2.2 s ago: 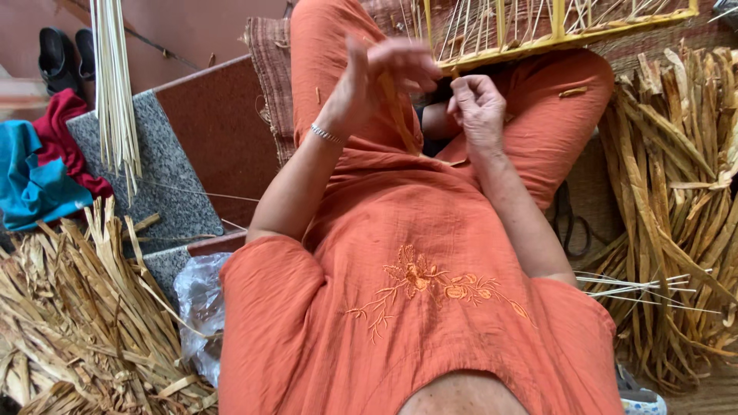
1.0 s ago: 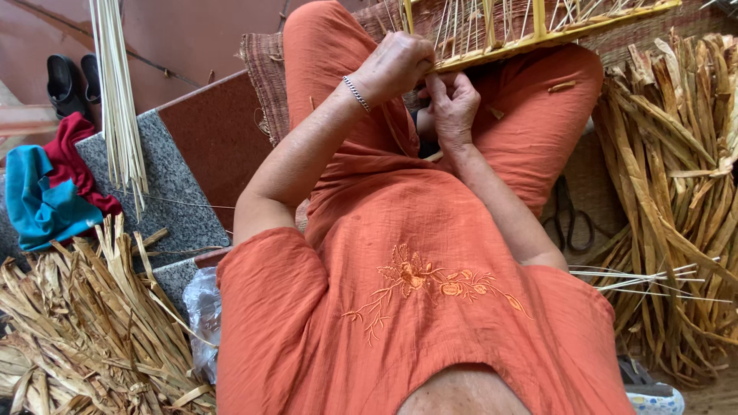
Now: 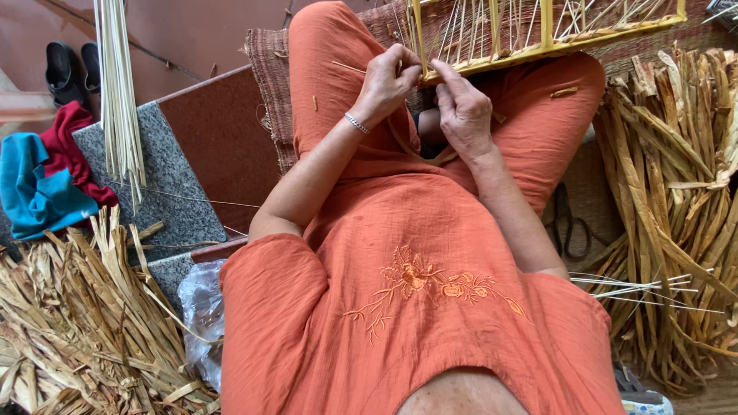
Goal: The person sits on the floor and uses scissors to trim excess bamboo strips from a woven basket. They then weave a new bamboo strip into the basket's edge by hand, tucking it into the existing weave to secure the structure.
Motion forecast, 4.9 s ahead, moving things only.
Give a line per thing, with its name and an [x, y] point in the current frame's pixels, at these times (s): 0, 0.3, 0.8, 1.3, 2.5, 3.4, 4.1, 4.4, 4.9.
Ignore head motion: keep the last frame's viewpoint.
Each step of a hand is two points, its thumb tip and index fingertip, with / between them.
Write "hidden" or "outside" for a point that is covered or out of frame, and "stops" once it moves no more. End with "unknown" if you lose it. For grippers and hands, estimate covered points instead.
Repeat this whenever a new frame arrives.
flat tan weaving strip: [413, 136] [420, 141] [413, 143] [412, 143] [461, 124] [405, 118] [411, 109] [443, 96] [423, 110]
left hand: [418, 67]/[415, 64] [417, 79]/[413, 78] [426, 82]/[427, 71] [432, 81]/[431, 68] [435, 82]/[439, 65] [440, 70]/[442, 56] [446, 65]/[452, 56] [443, 62]/[447, 55] [440, 72]/[450, 65]
right hand: [440, 84]/[436, 63] [441, 80]/[452, 76] [429, 100]/[431, 97] [424, 111]/[425, 109] [467, 127]/[457, 144] [443, 80]/[446, 84] [443, 79]/[455, 81] stops

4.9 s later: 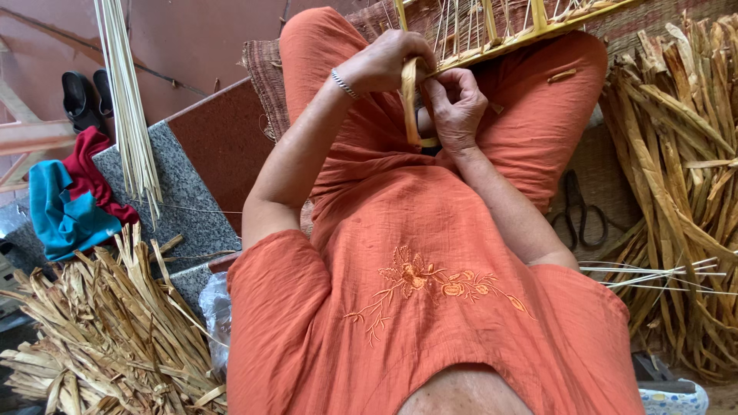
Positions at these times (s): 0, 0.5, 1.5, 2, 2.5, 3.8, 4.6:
flat tan weaving strip: [409, 110] [463, 115] [502, 118] [552, 120] [439, 126] [449, 99] [540, 140]
left hand: [423, 70]/[432, 61] [414, 70]/[402, 45] [422, 79]/[418, 72] [416, 80]/[415, 59] [422, 90]/[428, 65] [443, 64]/[446, 58] [421, 57]/[438, 60]
right hand: [429, 78]/[438, 78] [498, 157]/[503, 162] [472, 110]/[480, 111] [626, 160]/[617, 134] [443, 156]/[448, 175] [451, 74]/[461, 78] [602, 184]/[605, 187]

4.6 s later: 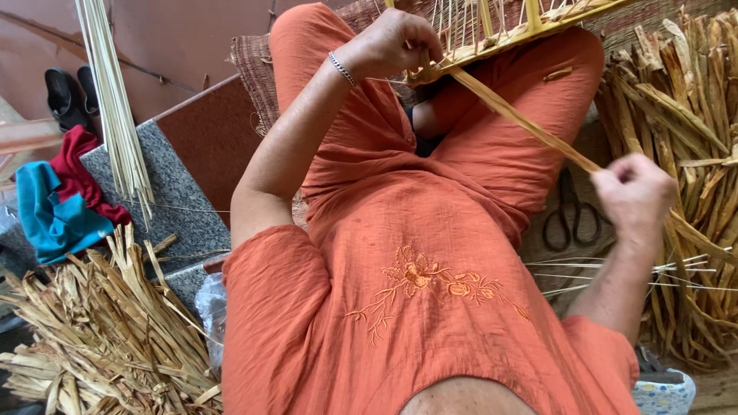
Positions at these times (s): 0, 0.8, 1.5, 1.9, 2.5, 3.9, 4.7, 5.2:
flat tan weaving strip: [542, 134] [521, 111] [538, 119] [468, 138] [459, 89] [442, 92] [504, 138] [481, 110]
left hand: [422, 52]/[439, 55] [432, 50]/[429, 49] [414, 20]/[426, 4] [422, 27]/[435, 16] [443, 39]/[444, 29] [432, 58]/[441, 50] [428, 81]/[438, 49] [430, 70]/[427, 63]
right hand: [605, 177]/[607, 179] [469, 81]/[483, 90] [594, 159]/[574, 144] [497, 110]/[489, 138] [476, 56]/[462, 77] [436, 80]/[447, 78] [555, 159]/[565, 143] [486, 112]/[491, 117]

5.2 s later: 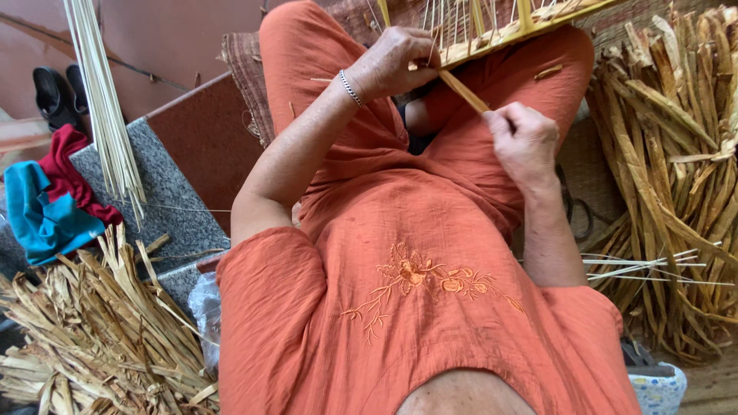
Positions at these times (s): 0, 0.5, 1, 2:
flat tan weaving strip: [484, 111] [545, 108] [450, 100] [481, 59]
left hand: [434, 70]/[431, 64] [428, 55]/[447, 18] [445, 59]/[446, 16] [462, 55]/[461, 43]
right hand: [489, 113]/[494, 119] [586, 111]/[574, 103] [463, 115]/[468, 130] [466, 62]/[474, 64]

